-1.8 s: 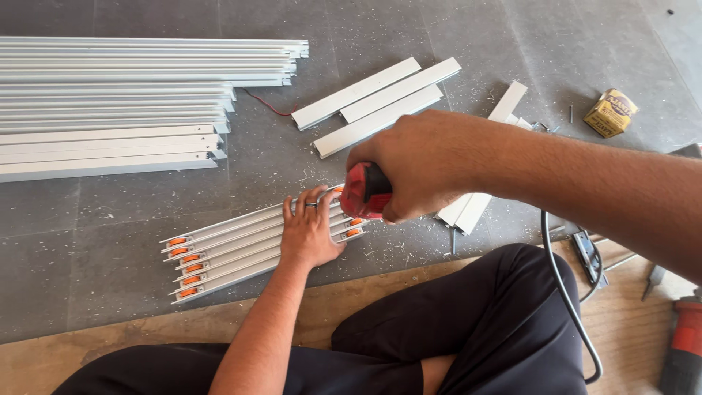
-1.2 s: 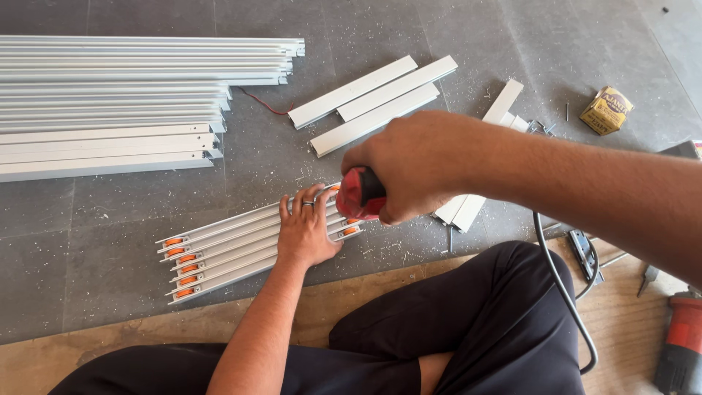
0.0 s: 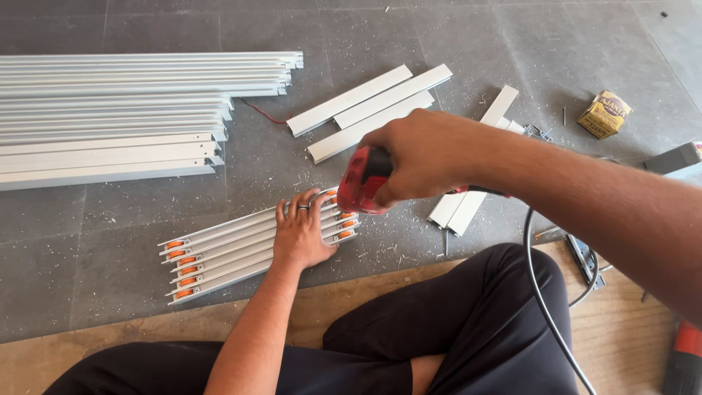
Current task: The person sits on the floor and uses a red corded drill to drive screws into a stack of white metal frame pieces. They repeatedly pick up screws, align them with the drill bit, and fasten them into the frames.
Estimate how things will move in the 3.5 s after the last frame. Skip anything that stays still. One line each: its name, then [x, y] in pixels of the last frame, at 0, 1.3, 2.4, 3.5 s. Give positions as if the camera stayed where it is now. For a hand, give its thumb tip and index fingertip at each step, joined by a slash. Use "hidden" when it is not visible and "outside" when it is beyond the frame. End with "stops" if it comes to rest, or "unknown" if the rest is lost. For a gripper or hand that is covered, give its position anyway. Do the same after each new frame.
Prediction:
red corded drill: [367, 181] [447, 145] [398, 183] [394, 199]
small metal screw: hidden hidden [257, 149] [248, 174]
left hand: [333, 249]/[323, 195] [378, 169]/[374, 164] [243, 141]/[249, 147] [238, 174]/[250, 170]
right hand: [381, 211]/[369, 173] [476, 151]/[447, 150] [422, 188]/[406, 178] [416, 216]/[406, 183]

